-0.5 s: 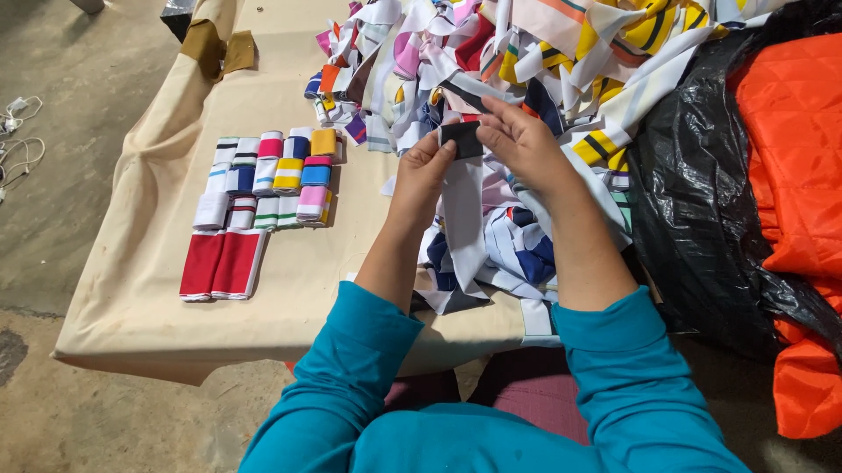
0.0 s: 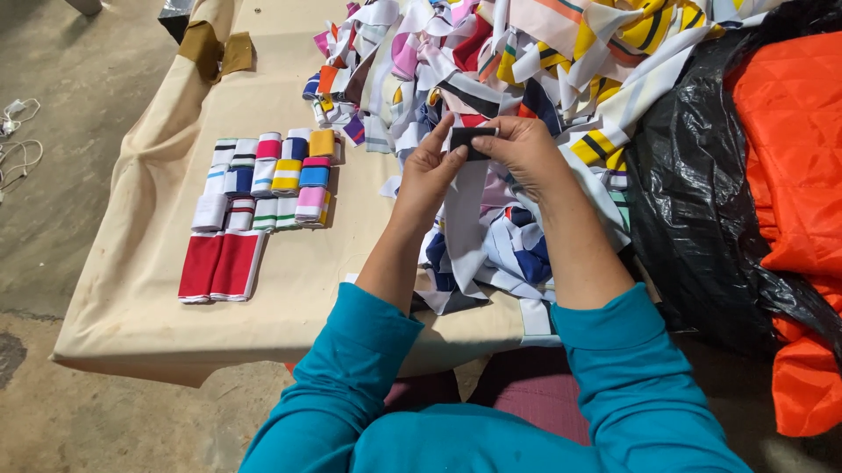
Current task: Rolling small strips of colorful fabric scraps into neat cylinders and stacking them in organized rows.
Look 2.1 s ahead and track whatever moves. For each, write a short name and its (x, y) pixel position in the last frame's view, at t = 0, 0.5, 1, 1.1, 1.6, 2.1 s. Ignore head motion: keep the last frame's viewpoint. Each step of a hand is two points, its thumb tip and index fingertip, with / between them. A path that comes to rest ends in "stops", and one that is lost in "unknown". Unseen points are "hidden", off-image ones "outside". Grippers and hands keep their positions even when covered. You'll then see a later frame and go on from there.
left hand: (466, 151)/(455, 118) (461, 152)/(471, 158) (453, 146)/(460, 161) (448, 148)/(458, 159) (452, 153)/(461, 152) (473, 155)/(473, 140)
right hand: (468, 141)/(472, 138) (465, 131)/(469, 129) (461, 151)/(456, 137) (467, 156)/(456, 139) (472, 154)/(454, 135) (472, 139)/(471, 133)

